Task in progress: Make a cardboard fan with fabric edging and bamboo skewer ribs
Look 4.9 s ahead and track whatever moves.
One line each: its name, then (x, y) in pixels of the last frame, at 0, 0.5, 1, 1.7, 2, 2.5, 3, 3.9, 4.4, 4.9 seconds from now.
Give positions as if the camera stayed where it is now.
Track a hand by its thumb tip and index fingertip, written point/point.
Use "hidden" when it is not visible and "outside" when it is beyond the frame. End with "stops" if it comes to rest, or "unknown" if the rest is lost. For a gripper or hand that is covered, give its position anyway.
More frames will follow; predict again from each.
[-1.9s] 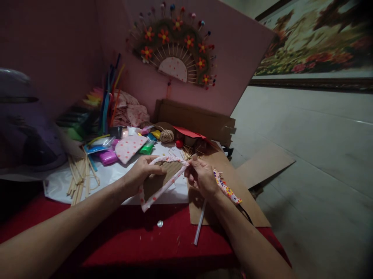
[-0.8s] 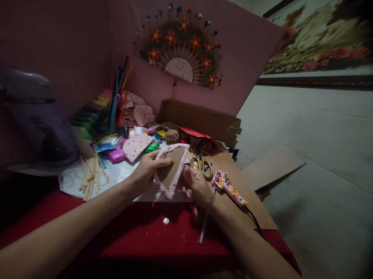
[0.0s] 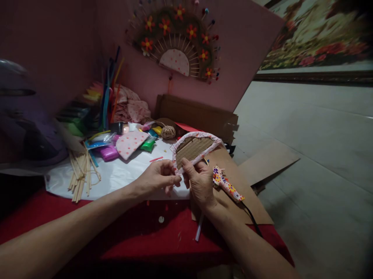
cardboard semicircle with pink fabric edging: (194, 148) (194, 150) (192, 153) (195, 153) (187, 159) (194, 157) (200, 152) (194, 162) (184, 163) (182, 168)
left hand: (185, 178)/(178, 175) (186, 174)/(175, 178) (176, 160)/(173, 171) (184, 169)/(175, 178) (172, 154)/(168, 170) (173, 159)/(169, 168) (188, 173)/(179, 179) (180, 172)/(184, 170) (175, 161)/(173, 158) (172, 161)/(168, 157)
right hand: (184, 160)/(186, 172) (184, 162)/(185, 174) (184, 160)/(184, 171) (184, 161)/(184, 173) (180, 163)/(179, 173) (188, 160)/(188, 169) (187, 160)/(187, 173) (187, 161)/(184, 173) (181, 168)/(186, 156) (182, 167)/(182, 164)

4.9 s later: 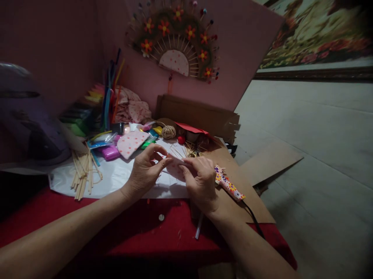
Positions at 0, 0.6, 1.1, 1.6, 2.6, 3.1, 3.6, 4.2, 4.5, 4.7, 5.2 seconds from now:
cardboard semicircle with pink fabric edging: (181, 167) (185, 162) (190, 156) (187, 158) (187, 160) (187, 161) (188, 159) (189, 151) (180, 138) (174, 137) (176, 139)
floral-patterned hot glue gun: (226, 183) (226, 183) (226, 183) (226, 183) (226, 183) (226, 183) (226, 183) (226, 183) (226, 183) (219, 177) (227, 167)
left hand: (172, 159)/(167, 155) (167, 153)/(164, 154) (175, 159)/(170, 172) (168, 151)/(164, 168) (169, 158)/(170, 160) (170, 158)/(168, 161) (173, 161)/(168, 159) (168, 163)/(167, 156) (165, 157)/(162, 152) (164, 157)/(162, 154) (163, 157)/(165, 156)
right hand: (181, 166)/(181, 162) (186, 165)/(183, 162) (190, 163)/(185, 161) (189, 163)/(184, 162) (188, 164)/(183, 162) (187, 164)/(182, 163) (187, 165)/(180, 164) (194, 165)/(190, 157) (226, 169)/(223, 165) (225, 182)/(219, 173) (225, 178)/(223, 177)

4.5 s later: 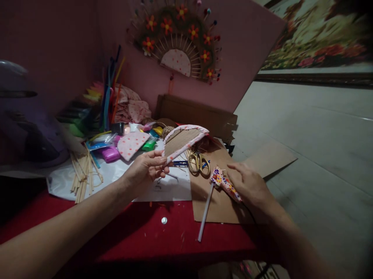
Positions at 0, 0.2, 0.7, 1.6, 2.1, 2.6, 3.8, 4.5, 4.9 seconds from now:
cardboard semicircle with pink fabric edging: (184, 141) (178, 139) (179, 141) (184, 149) (184, 149) (185, 149) (186, 150) stops
floral-patterned hot glue gun: (224, 184) (223, 182) (236, 173) (199, 184) (199, 184) (199, 183) (203, 180) (229, 173) (223, 174)
left hand: (169, 160)/(166, 155) (168, 160)/(165, 157) (166, 160)/(168, 159) (169, 167)/(168, 167) (170, 166)/(167, 165) (170, 166)/(167, 166) (171, 167)/(170, 166) stops
right hand: (228, 172)/(224, 168) (226, 184)/(221, 176) (228, 182)/(225, 179) (191, 192)/(191, 208) (190, 192)/(191, 209) (190, 191)/(194, 212) (192, 186)/(191, 205) (224, 174)/(224, 171) (223, 170)/(221, 167)

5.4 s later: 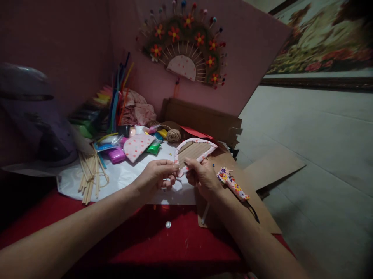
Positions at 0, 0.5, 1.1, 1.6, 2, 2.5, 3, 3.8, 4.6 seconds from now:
cardboard semicircle with pink fabric edging: (194, 153) (209, 157) (206, 159) (205, 160) (206, 160) (205, 158) (203, 159) (195, 162) (188, 151)
left hand: (180, 167)/(178, 170) (185, 170)/(182, 175) (187, 174)/(182, 182) (189, 174)/(181, 183) (180, 163)/(179, 170) (181, 161)/(176, 170) (182, 164)/(177, 174) (185, 167)/(177, 174) (180, 162)/(174, 168)
right hand: (185, 158)/(190, 169) (194, 163)/(193, 174) (191, 165)/(190, 176) (189, 166)/(189, 177) (192, 165)/(192, 174) (195, 162)/(198, 173) (196, 162)/(198, 174) (191, 164)/(190, 182) (180, 174)/(181, 179)

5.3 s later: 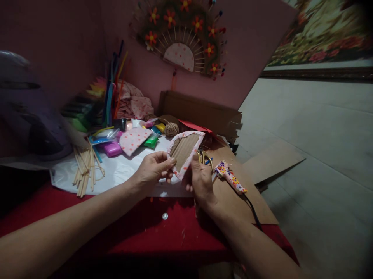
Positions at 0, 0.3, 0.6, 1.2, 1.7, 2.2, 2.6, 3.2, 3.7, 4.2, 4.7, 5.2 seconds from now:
cardboard semicircle with pink fabric edging: (185, 151) (180, 148) (177, 147) (181, 149) (180, 150) (181, 152) (176, 147) (189, 151) (188, 154) (183, 157) (175, 164) (173, 166)
left hand: (179, 159)/(170, 162) (176, 158)/(170, 161) (173, 156)/(168, 159) (179, 158)/(170, 163) (174, 164)/(176, 162) (175, 166)/(175, 162) (174, 157)/(168, 159) (183, 160)/(179, 163) (178, 155)/(176, 166) (181, 155)/(177, 162) (169, 146)/(171, 155) (172, 151)/(169, 156)
right hand: (195, 156)/(185, 176) (205, 152)/(199, 156) (189, 159)/(187, 164) (182, 164)/(181, 181) (201, 153)/(196, 156) (180, 163)/(181, 180) (180, 163)/(181, 173) (192, 155)/(192, 163) (188, 156)/(183, 158) (184, 160)/(185, 168) (178, 167)/(176, 172) (176, 169)/(178, 177)

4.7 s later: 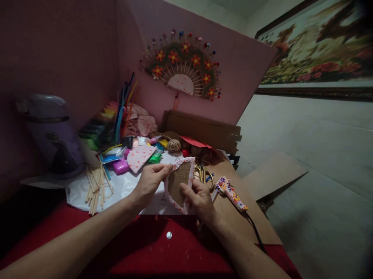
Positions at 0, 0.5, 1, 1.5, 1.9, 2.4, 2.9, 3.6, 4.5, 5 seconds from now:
cardboard semicircle with pink fabric edging: (180, 182) (178, 184) (175, 188) (176, 185) (185, 177) (188, 173) (167, 168) stops
left hand: (175, 166)/(176, 173) (177, 170)/(174, 174) (175, 167)/(172, 178) (182, 175)/(179, 175) (165, 160)/(160, 176) (177, 172)/(177, 176) (161, 162)/(159, 164) (181, 174)/(178, 187) (185, 179)/(184, 191) (184, 183)/(185, 192)
right hand: (182, 185)/(180, 189) (180, 187)/(182, 194) (179, 189)/(181, 198) (180, 188)/(180, 195) (188, 176)/(183, 179) (194, 172)/(188, 179) (189, 176)/(188, 183) (182, 185)/(180, 190) (185, 184)/(183, 189) (184, 186)/(185, 192)

